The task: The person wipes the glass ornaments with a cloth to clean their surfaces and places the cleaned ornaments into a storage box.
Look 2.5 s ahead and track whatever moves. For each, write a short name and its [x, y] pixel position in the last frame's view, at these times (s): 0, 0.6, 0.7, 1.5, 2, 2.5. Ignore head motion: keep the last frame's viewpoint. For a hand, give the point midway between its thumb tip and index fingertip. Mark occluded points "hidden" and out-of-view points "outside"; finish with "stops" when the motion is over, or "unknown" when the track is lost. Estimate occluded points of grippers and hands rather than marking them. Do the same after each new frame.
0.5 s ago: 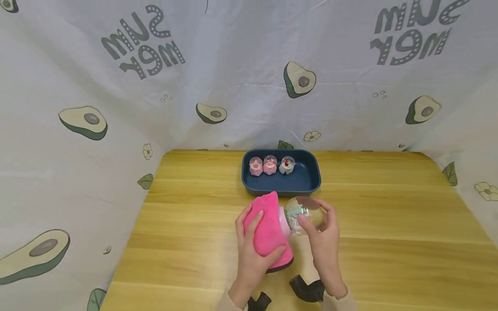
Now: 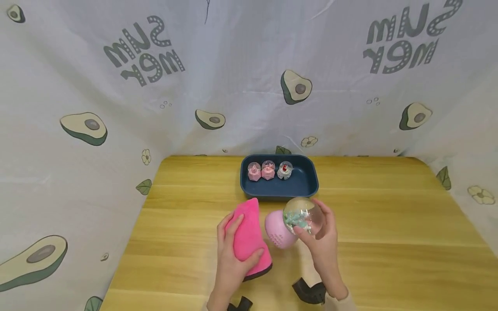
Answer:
pink cleaning cloth: [251, 239] [207, 248] [205, 249] [223, 261] [222, 266] [223, 266]
large snow globe with pink base: [295, 222] [304, 205] [306, 199] [301, 175] [299, 176] [297, 179]
left hand: [262, 233] [226, 244] [224, 244] [251, 257] [258, 263] [259, 263]
right hand: [315, 214] [318, 196] [321, 191] [315, 167] [312, 168] [309, 174]

